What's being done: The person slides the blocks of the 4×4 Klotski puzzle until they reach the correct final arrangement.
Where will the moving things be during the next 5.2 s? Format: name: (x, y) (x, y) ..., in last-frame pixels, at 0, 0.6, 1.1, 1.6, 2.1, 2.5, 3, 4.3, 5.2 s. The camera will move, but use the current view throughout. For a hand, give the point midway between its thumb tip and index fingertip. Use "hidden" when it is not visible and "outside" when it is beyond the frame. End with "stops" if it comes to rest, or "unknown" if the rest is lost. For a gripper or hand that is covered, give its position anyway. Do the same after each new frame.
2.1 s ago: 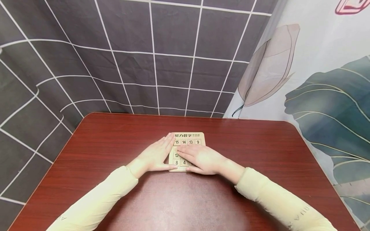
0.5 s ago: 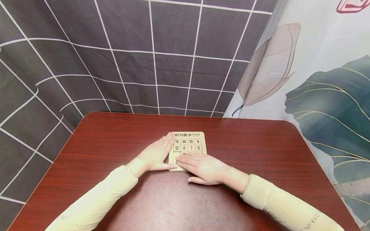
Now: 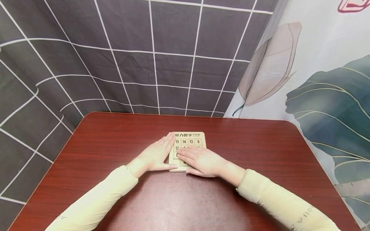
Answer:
number 4 tile: hidden (184, 162) (180, 163) (177, 163) stops
number 1 tile: hidden hidden hidden hidden (199, 154) (199, 154) (199, 154) (199, 155) (200, 163)
right hand: (184, 164) (193, 172) (188, 173) (188, 172) (201, 173) (196, 173) (198, 172) (203, 171) (207, 173)

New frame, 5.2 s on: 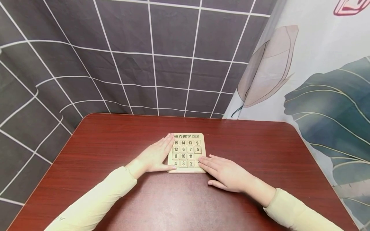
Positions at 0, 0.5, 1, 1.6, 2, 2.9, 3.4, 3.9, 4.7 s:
right hand: (205, 174) (206, 164) (205, 159) (206, 167) (204, 157) unknown

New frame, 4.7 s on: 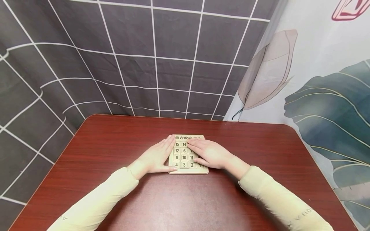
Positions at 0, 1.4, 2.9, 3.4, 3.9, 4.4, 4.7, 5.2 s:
right hand: (192, 153) (186, 154) (184, 161) (183, 155) (183, 158) (183, 166) (182, 161) (182, 163)

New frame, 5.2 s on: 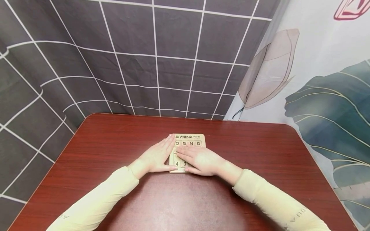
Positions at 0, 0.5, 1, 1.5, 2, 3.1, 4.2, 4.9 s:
right hand: (182, 162) (184, 174) (183, 166) (189, 171) (191, 174) (200, 175) (197, 174) (205, 175)

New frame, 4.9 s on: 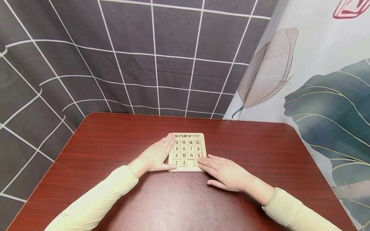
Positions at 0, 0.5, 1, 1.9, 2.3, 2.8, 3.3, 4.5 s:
number 5 tile: (199, 155) (199, 155) (199, 156) (200, 163) stops
right hand: (205, 174) (199, 175) (205, 166) (206, 175) (206, 164) (204, 159) (205, 166) (203, 154)

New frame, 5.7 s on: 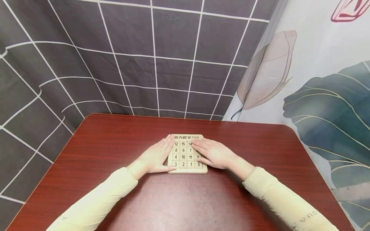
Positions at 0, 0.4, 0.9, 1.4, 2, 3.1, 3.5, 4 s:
right hand: (197, 153) (202, 153) (200, 153) (190, 152) (196, 153) (182, 153) (183, 153) (187, 152)

